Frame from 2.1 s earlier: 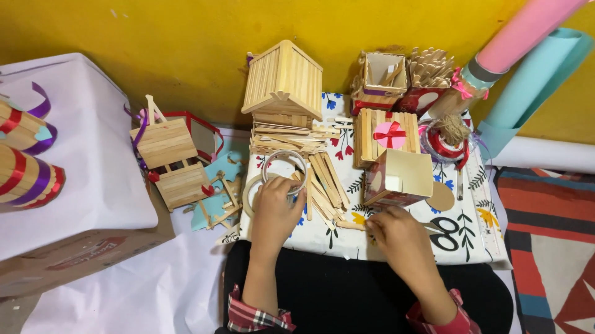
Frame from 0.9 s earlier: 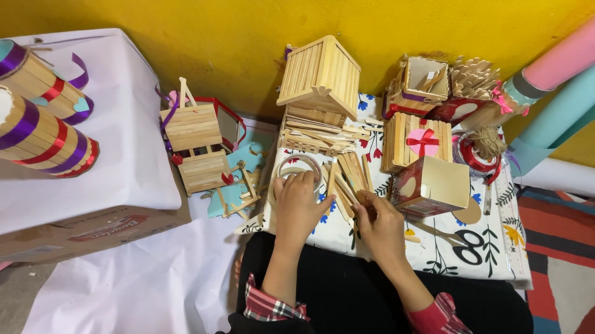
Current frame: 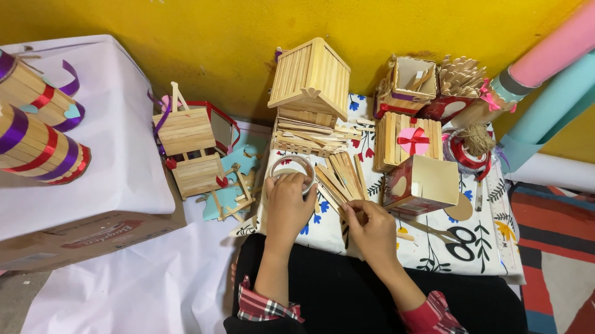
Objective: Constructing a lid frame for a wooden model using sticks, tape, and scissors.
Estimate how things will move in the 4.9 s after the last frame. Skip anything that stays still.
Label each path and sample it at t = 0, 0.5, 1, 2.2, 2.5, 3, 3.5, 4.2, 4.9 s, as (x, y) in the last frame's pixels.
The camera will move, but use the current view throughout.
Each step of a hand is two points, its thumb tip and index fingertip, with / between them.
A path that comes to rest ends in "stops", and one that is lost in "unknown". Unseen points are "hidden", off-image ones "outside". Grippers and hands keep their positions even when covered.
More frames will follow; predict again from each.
white tape roll: (292, 173) (319, 161) (374, 193) (385, 215) (384, 212) (398, 223) (402, 227) (403, 237) (399, 238)
black-handled scissors: (443, 237) (443, 237) (443, 237) (443, 237) (443, 237) (440, 236) (466, 253) (438, 248) (441, 248)
wooden craft stick: (329, 199) (367, 233) (385, 234) hidden hidden (416, 237) (416, 237) hidden hidden
left hand: (316, 185)/(310, 184) (309, 177)/(313, 167) (379, 220)/(382, 205) (400, 245)/(398, 236) (397, 240)/(385, 227) (400, 244)/(398, 228) (401, 245)/(402, 224) (402, 249)/(404, 228) (396, 252)/(397, 235)
right hand: (346, 208)/(347, 208) (398, 243)/(393, 242) (418, 229)/(425, 233) (403, 232)/(405, 228) (411, 234)/(413, 231) (465, 255)/(466, 245) (491, 276)/(495, 259) (458, 274)/(463, 250) (462, 268)/(463, 248)

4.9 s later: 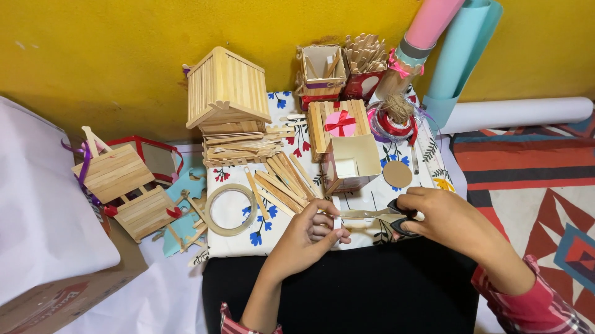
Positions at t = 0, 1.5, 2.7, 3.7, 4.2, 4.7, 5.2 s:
white tape roll: (335, 219) (331, 212) (285, 190) stops
black-handled scissors: (383, 215) (395, 207) stops
wooden craft stick: hidden hidden (342, 213) (314, 210) (316, 209) (316, 209) (317, 217)
left hand: (339, 232)/(336, 215) (338, 225)/(333, 198) (330, 218)/(336, 217) (316, 212)/(324, 205) (320, 212)/(326, 206) (325, 207)/(322, 207) (322, 219)/(318, 218)
right hand: (406, 228)/(402, 210) (338, 206)/(337, 199) (358, 211)/(353, 194) (333, 209)/(333, 208) (333, 208)/(333, 206) (327, 207)/(334, 210) (342, 213)/(342, 204)

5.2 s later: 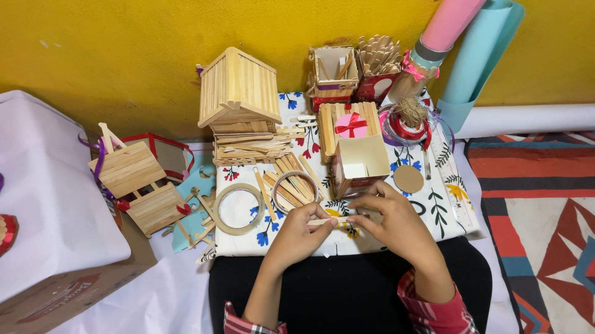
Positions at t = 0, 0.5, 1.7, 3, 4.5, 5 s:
white tape roll: (297, 193) (294, 193) (240, 178) (276, 183) (322, 192) (323, 195)
wooden craft stick: hidden hidden (293, 208) (321, 209) hidden hidden
left hand: (332, 224)/(328, 221) (316, 211)/(309, 204) (252, 186)/(260, 183) (295, 189)/(292, 175) (330, 215)/(336, 192) (335, 214)/(336, 203)
right hand: (353, 218)/(353, 208) (367, 229)/(366, 232) (309, 226)/(312, 219) (344, 225)/(343, 222) (340, 210)/(339, 196) (348, 211)/(343, 207)

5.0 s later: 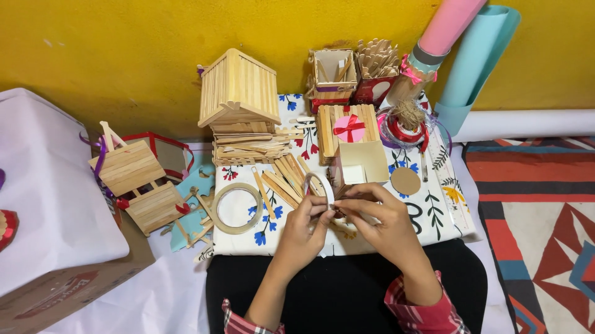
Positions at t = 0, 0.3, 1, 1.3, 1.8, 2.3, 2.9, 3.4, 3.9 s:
white tape roll: (319, 193) (328, 201) (341, 216) (340, 215) (340, 214) (340, 215) (330, 210) (336, 212) (343, 215)
black-handled scissors: (412, 216) (412, 216) (409, 218) (403, 231) (389, 220) (385, 219) (395, 207) (388, 215) hidden
left hand: (331, 213)/(332, 202) (335, 219)/(330, 197) (342, 219)/(339, 206) (344, 220)/(340, 206) (345, 225)/(343, 209) (345, 227)/(343, 209) (336, 224)/(330, 207) (338, 224)/(335, 204) (344, 226)/(345, 206)
right hand: (344, 210)/(338, 206) (390, 217)/(383, 205) (437, 226)/(434, 213) (415, 268)/(424, 231) (413, 239)/(414, 219) (413, 235)/(412, 216) (421, 220)/(419, 200) (413, 229)/(411, 220) (357, 212)/(353, 204)

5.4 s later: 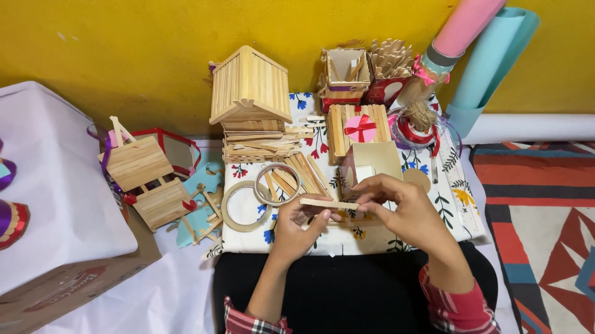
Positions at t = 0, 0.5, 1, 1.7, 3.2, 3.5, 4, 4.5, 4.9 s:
white tape roll: (277, 184) (277, 184) (277, 184) (277, 184) (277, 182) (243, 176) (247, 169) (247, 171) (255, 175)
wooden craft stick: (329, 203) (336, 208) (329, 205) (331, 204) (325, 216) hidden hidden hidden hidden
left hand: (330, 212)/(330, 200) (332, 205)/(333, 200) (336, 206)/(341, 203) (341, 207)/(342, 201) (296, 195)/(293, 195) (267, 180)/(260, 181) (267, 179)/(267, 174) (267, 181)/(273, 177) (287, 192)/(280, 186)
right hand: (362, 209)/(355, 190) (380, 201)/(378, 201) (350, 212)/(348, 208) (347, 212)/(350, 209) (326, 217)/(327, 215) (303, 212)/(308, 203) (312, 201)/(313, 201) (315, 199)/(313, 192) (321, 193)/(319, 186)

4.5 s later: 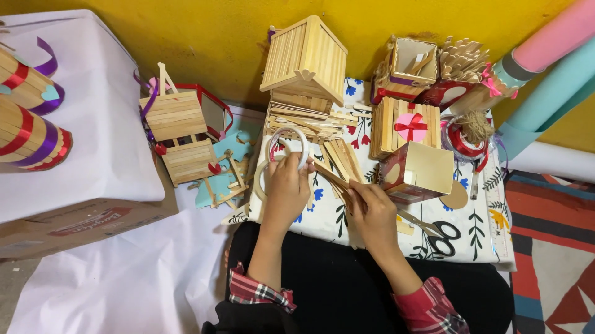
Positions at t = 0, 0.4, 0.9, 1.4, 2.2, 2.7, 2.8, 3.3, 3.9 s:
white tape roll: (287, 148) (293, 154) (290, 154) (293, 156) (287, 160) (302, 163) (312, 164) (287, 162) (321, 170)
wooden craft stick: hidden hidden hidden hidden (341, 172) (344, 169) (342, 166) (351, 165) (347, 162)
left hand: (306, 163)/(312, 161) (322, 178)/(316, 171) (323, 172)/(311, 175) (327, 180)/(312, 177) (330, 180)/(312, 176) (333, 174)/(321, 188) (337, 177)/(326, 193) (315, 173)/(304, 184) (347, 190)/(323, 201)
right hand: (349, 192)/(348, 184) (358, 187)/(356, 179) (349, 190)/(344, 187) (354, 195)/(342, 190) (354, 190)/(355, 190) (356, 193)/(354, 190) (351, 192)/(350, 188) (358, 192)/(361, 188) (347, 193)/(346, 188)

